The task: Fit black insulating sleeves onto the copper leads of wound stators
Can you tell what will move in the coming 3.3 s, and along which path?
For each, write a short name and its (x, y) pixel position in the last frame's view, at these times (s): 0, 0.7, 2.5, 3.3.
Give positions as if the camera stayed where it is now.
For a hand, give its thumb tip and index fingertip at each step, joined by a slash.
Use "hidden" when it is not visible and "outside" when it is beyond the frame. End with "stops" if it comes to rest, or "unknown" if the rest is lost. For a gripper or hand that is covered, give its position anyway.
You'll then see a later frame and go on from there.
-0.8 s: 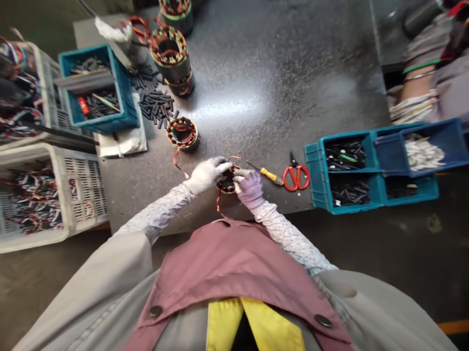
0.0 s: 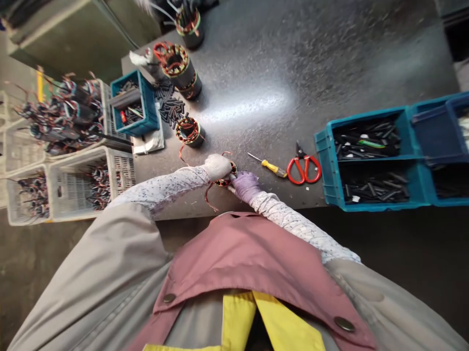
wound stator with yellow lacing: (224, 175) (225, 170) (187, 104) (182, 100)
left hand: (230, 174)/(227, 173) (230, 181)/(223, 185) (228, 177)/(232, 170) (254, 184)/(258, 185)
right hand: (229, 187)/(232, 178) (233, 181)/(230, 176) (189, 120)/(190, 108) (250, 192)/(250, 180)

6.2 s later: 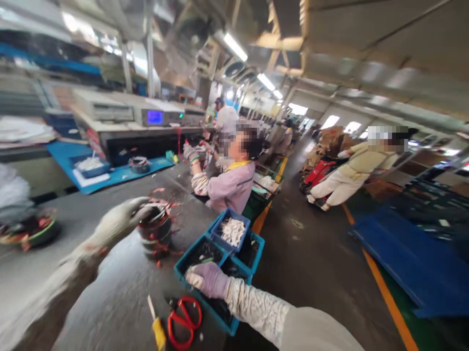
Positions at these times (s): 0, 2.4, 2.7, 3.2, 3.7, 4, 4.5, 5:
wound stator with copper leads: (154, 216) hidden hidden outside outside outside outside outside
wound stator with copper leads: (156, 237) hidden hidden hidden hidden hidden outside outside
wound stator with copper leads: (158, 251) hidden hidden hidden hidden hidden outside outside
right hand: (190, 270)/(188, 278) (203, 254)/(203, 254) (199, 262)/(199, 267) outside outside outside (208, 271)/(203, 271) (199, 271)/(204, 272)

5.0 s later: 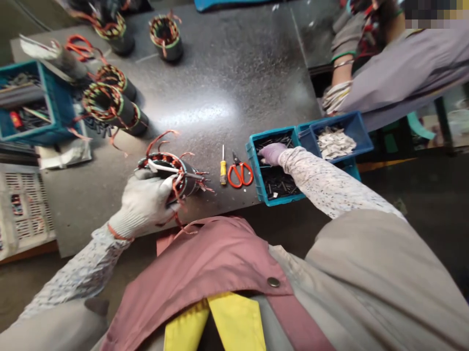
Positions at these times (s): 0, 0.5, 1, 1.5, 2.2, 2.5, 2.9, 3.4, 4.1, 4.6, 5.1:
black insulating sleeve: hidden (209, 172) (213, 172) (194, 181) (198, 174) (200, 171) (200, 171) (200, 171) (200, 171) (200, 171) hidden
black insulating sleeve: hidden hidden hidden hidden hidden hidden (231, 182) (204, 180) (199, 183) (208, 181) hidden
left hand: (179, 198)/(176, 182) (185, 197)/(181, 181) (185, 198)/(185, 180) (178, 197)/(178, 181) (178, 199)/(177, 184) (176, 198)/(175, 183) (179, 196)/(177, 181) (179, 199)/(180, 179) (173, 202)/(166, 195) (148, 181)/(136, 152) (146, 159)/(153, 156)
right hand: (260, 156)/(263, 159) (207, 175)/(214, 177) (213, 175)/(209, 170) (194, 175)/(195, 181) (282, 147)/(278, 147) (284, 135)/(284, 145) (226, 175)/(230, 178) (204, 181)/(202, 181) (201, 180)/(200, 186) (225, 168)/(219, 162) (185, 192)/(170, 169)

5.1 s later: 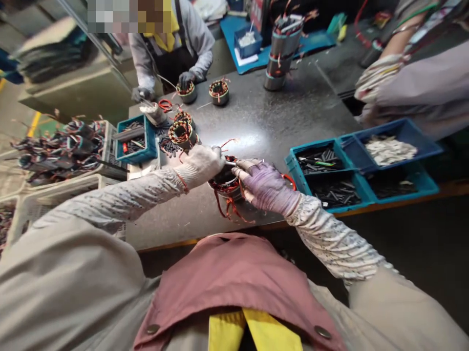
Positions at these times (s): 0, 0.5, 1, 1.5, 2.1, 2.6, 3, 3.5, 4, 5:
wound stator with copper leads: (227, 175) (228, 176) (225, 176) (224, 177) (223, 178) (225, 176) (189, 182) (182, 195) stops
left hand: (215, 162)/(216, 163) (227, 181)/(225, 183) (226, 174)/(225, 175) (215, 184)/(213, 179) (255, 224)/(247, 224) (237, 200)/(236, 195) (191, 181)/(192, 183) (201, 198)/(203, 195) (237, 186)/(229, 189) (235, 203)/(235, 200)
right hand: (242, 189)/(231, 170) (243, 185)/(231, 173) (236, 188)/(230, 176) (235, 191)/(229, 178) (238, 191)/(231, 175) (219, 133)/(214, 149) (239, 179)/(238, 174) (235, 172)/(233, 168) (239, 198)/(236, 184) (245, 169)/(237, 167)

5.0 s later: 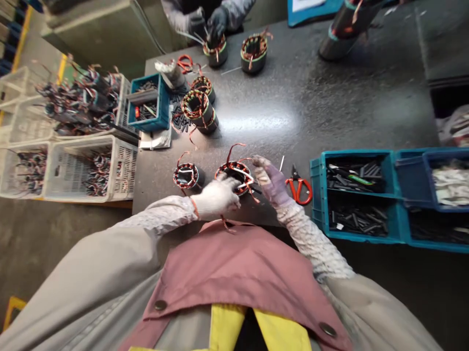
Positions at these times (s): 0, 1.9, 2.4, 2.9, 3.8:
wound stator with copper leads: (234, 178) (199, 151) stops
wound stator with copper leads: hidden (230, 178) (229, 182) (230, 178) (209, 176)
left hand: (235, 200)/(236, 196) (246, 202)/(245, 205) (227, 184)/(228, 186) (235, 178)/(239, 181) (241, 144)/(238, 144)

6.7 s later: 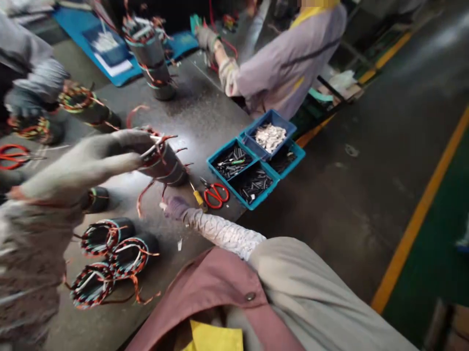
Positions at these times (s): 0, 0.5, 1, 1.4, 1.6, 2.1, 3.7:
stack of wound stators: (161, 159) (149, 184) (139, 205) (147, 213) (158, 217) (158, 213) (157, 217)
black insulating sleeve: hidden hidden hidden (247, 184) (202, 201) (183, 205) hidden
right hand: (159, 207)/(163, 208) (259, 183)/(258, 181) (259, 176)/(259, 177) (244, 179)/(241, 181) (203, 199)/(201, 199) (188, 212)/(185, 206) (225, 156)/(230, 161)

